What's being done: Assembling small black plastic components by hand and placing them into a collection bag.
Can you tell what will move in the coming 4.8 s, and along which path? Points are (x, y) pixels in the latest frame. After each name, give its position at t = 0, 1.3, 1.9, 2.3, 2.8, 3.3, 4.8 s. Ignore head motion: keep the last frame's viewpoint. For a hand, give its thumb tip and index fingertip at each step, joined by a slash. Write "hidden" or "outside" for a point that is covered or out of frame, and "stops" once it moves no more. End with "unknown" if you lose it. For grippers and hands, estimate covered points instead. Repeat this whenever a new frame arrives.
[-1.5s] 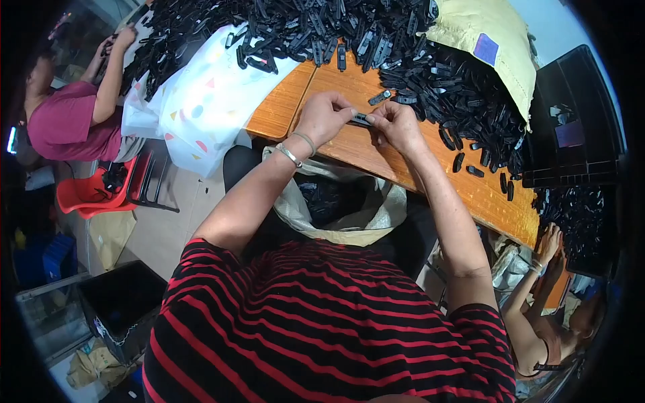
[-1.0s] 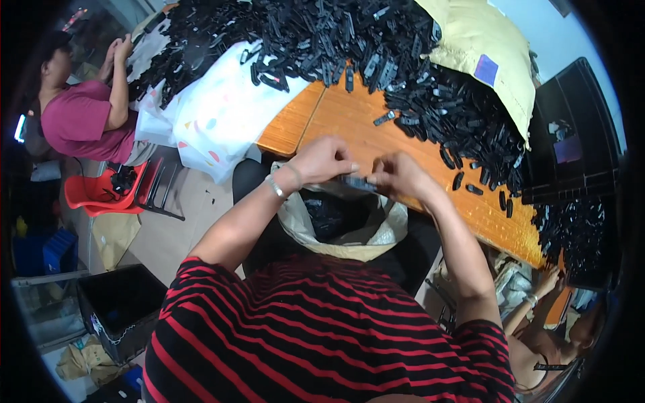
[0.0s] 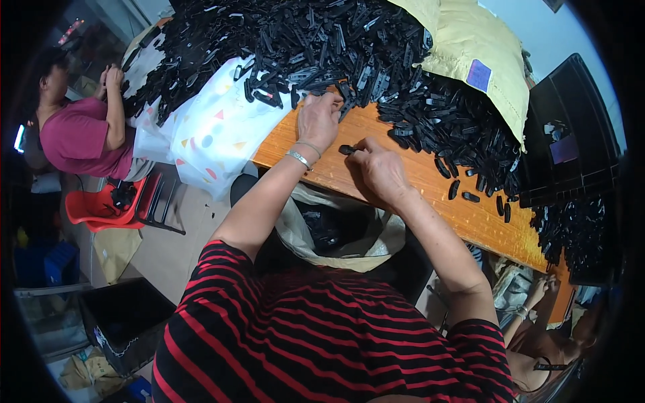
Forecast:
long black plastic piece: (332, 95) (354, 149) hidden hidden hidden hidden hidden
long black plastic piece: hidden (311, 106) (311, 106) (319, 115) (331, 126) (348, 122) hidden
short black plastic piece: hidden hidden (395, 133) (381, 140) hidden hidden hidden
left hand: (335, 111)/(338, 101) (350, 143)/(339, 141) (323, 137)/(321, 129) (313, 113)/(315, 109) (321, 128)/(319, 120) (345, 127)/(344, 128) (341, 152)/(337, 147)
right hand: (357, 163)/(352, 159) (357, 145)/(368, 151) (395, 145)/(407, 144) (381, 146)/(393, 144) (373, 148)/(364, 140) (349, 139)/(352, 121) (376, 161)/(389, 163)

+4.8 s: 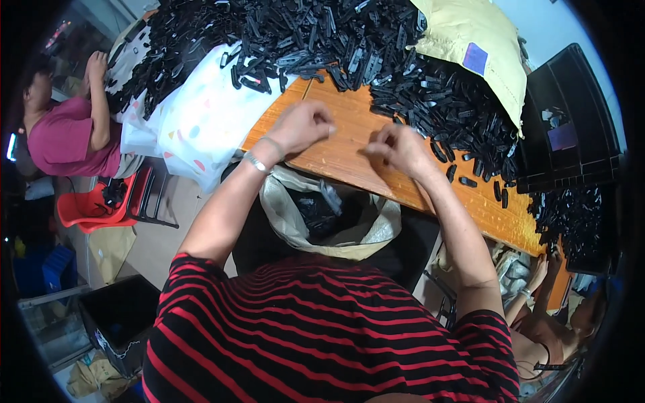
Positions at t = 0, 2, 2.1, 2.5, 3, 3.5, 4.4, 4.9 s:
long black plastic piece: hidden hidden hidden hidden (325, 110) (328, 111) (354, 132) (355, 135)
short black plastic piece: hidden hidden hidden hidden hidden (372, 136) (353, 139) (354, 140)
left hand: (334, 138)/(329, 133) (341, 158)/(335, 154) (338, 163)/(334, 158) (291, 95)/(295, 76) (326, 113)/(330, 98) (313, 116)/(314, 107) (348, 123)/(343, 123) (347, 129)/(337, 127)
right hand: (369, 146)/(383, 148) (361, 157)/(377, 164) (366, 162)/(381, 167) (397, 127)/(401, 116) (386, 116)/(390, 113) (384, 128)/(378, 121) (363, 129)/(368, 136) (359, 132)/(370, 138)

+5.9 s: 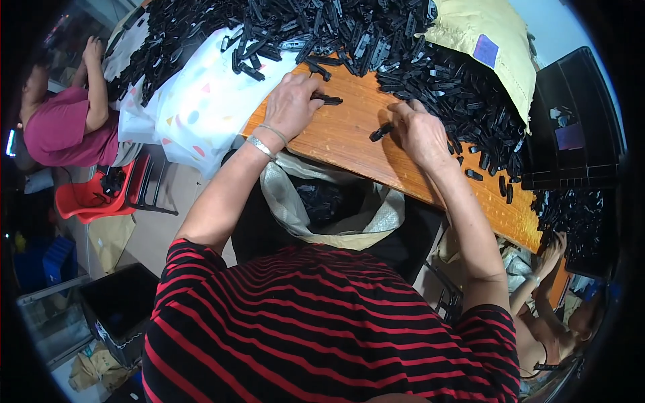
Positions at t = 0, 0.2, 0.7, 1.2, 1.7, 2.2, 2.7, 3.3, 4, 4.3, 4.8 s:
long black plastic piece: (326, 100) (330, 102) (365, 111) (362, 123) hidden hidden hidden hidden hidden hidden hidden
short black plastic piece: (381, 132) (376, 128) (356, 124) (361, 128) hidden hidden hidden hidden hidden hidden hidden
long black plastic piece: (319, 70) (319, 70) (319, 70) (319, 70) (319, 70) (325, 78) (353, 89) (370, 106) (364, 135) hidden hidden
short black plastic piece: hidden hidden hidden hidden hidden (368, 93) (367, 102) (366, 112) (362, 138) hidden hidden
short black plastic piece: hidden hidden hidden hidden hidden hidden (328, 116) (328, 116) (328, 116) (324, 102) (333, 103)
left hand: (318, 99)/(315, 93) (321, 104)/(317, 98) (358, 108)/(353, 105) (355, 118)/(343, 116) (328, 109)/(326, 101) (316, 79)/(316, 74) (361, 82)/(346, 71) (364, 98)/(356, 97) (349, 95)/(340, 90) (331, 109)/(328, 98) (348, 112)/(350, 107)
right hand: (394, 123)/(394, 111) (386, 135)/(379, 120) (372, 111)/(375, 113) (369, 119)/(375, 126) (392, 119)/(399, 119) (375, 90)/(379, 81) (368, 100)/(371, 97) (375, 101)/(383, 111) (375, 129)/(387, 136) (347, 179)/(357, 172) (342, 66)/(343, 59)

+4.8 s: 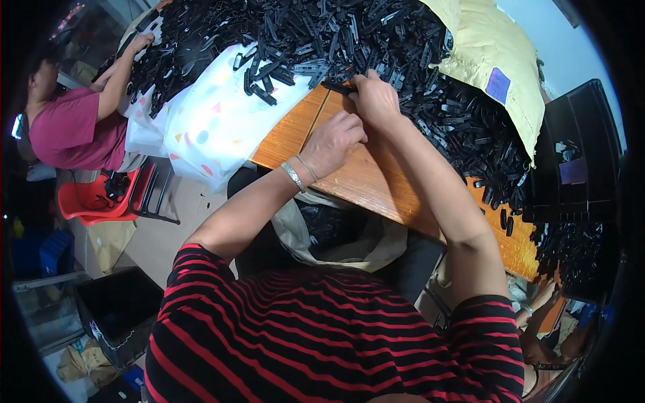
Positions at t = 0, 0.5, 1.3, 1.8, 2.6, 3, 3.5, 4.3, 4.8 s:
long black plastic piece: (339, 88) (352, 115) (353, 132) hidden hidden hidden hidden hidden hidden
long black plastic piece: hidden hidden hidden hidden (364, 115) (383, 134) (382, 130) hidden hidden
short black plastic piece: hidden hidden hidden hidden hidden hidden hidden (395, 122) (391, 135)
left hand: (358, 142)/(361, 138) (344, 114)/(344, 102) (351, 122)/(345, 120) (346, 163)/(343, 158) (357, 112)/(358, 107) (378, 125)/(373, 124) (377, 125)/(367, 123) (378, 111)/(366, 105) (373, 97)/(368, 96)
right hand: (354, 94)/(356, 86) (365, 118)/(369, 123) (361, 125)/(368, 135) (363, 180)/(372, 185) (382, 135)/(389, 124) (395, 130)/(396, 138) (390, 131)/(395, 141) (398, 136)/(402, 130) (375, 142)/(382, 143)

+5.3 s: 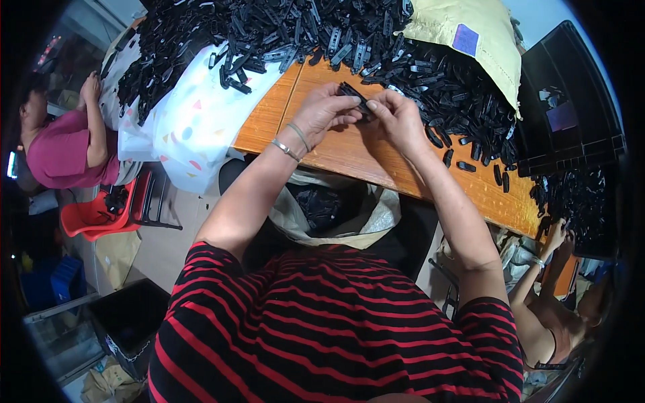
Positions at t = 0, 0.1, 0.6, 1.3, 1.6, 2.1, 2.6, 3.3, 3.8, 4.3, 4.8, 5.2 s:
long black plastic piece: (355, 98) (365, 104) (363, 112) (345, 168) stops
short black plastic piece: (364, 118) (364, 118) (362, 118) (339, 164) (339, 164) (339, 164) (339, 164) (339, 164) hidden hidden hidden hidden
long black plastic piece: hidden hidden hidden hidden (347, 55) (343, 72) (359, 99) (356, 105) (352, 165) stops
short black plastic piece: hidden hidden hidden hidden (371, 80) (352, 105) (357, 107) (356, 109) hidden hidden hidden hidden
long black plastic piece: hidden hidden hidden hidden hidden hidden hidden hidden hidden (356, 83) (337, 90) (323, 89)
short black plastic piece: hidden hidden hidden hidden hidden hidden hidden hidden (391, 100) (371, 102) (353, 113) (347, 124)
left hand: (354, 96)/(352, 96) (359, 99)/(355, 97) (354, 109)/(346, 110) (341, 120)/(332, 117) (346, 63)/(338, 53) (345, 80)/(343, 81) (355, 88)/(355, 86) (350, 101)/(341, 100) (364, 73)/(370, 61) (344, 94)/(353, 85) (339, 94)/(333, 84) (332, 86)/(324, 87)
right hand: (371, 100)/(370, 105) (377, 103)/(376, 110) (366, 110)/(376, 118) (362, 135)/(376, 138) (384, 87)/(381, 81) (357, 103)/(365, 95) (365, 96)/(370, 104) (359, 107)/(375, 116) (393, 106)/(397, 94) (379, 108)/(380, 99) (358, 117)/(367, 114) (357, 124)/(350, 113)

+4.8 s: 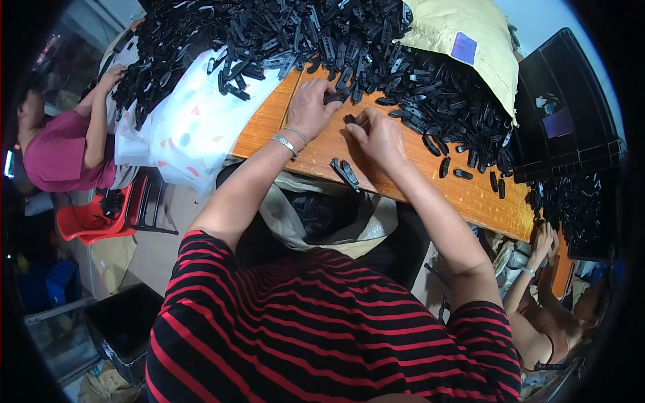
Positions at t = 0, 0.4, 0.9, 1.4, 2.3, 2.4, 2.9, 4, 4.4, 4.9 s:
long black plastic piece: (335, 98) (320, 97) (332, 111) (344, 126) (341, 154) stops
short black plastic piece: (351, 121) (345, 132) (338, 135) (342, 133) (339, 158) stops
long black plastic piece: hidden hidden hidden hidden hidden (346, 90) (333, 101) (353, 124) (350, 125) (350, 146)
short black plastic piece: hidden hidden hidden hidden hidden hidden (353, 124) (351, 129) (349, 130) (347, 150)
left hand: (336, 102)/(330, 91) (329, 94)/(322, 94) (337, 102)/(333, 91) (340, 118)/(333, 118) (341, 129)/(330, 125) (347, 101)/(336, 93) (327, 107)/(326, 100) (343, 119)/(334, 119) (341, 122)/(328, 121) (364, 97)/(351, 95)
right hand: (355, 124)/(364, 122) (354, 132)/(347, 121) (343, 128)/(355, 118) (350, 120)/(355, 127) (360, 140)/(372, 142) (386, 115)/(393, 112) (360, 120)/(363, 117) (359, 119)/(363, 125) (355, 125)/(365, 125) (401, 114)/(401, 108)

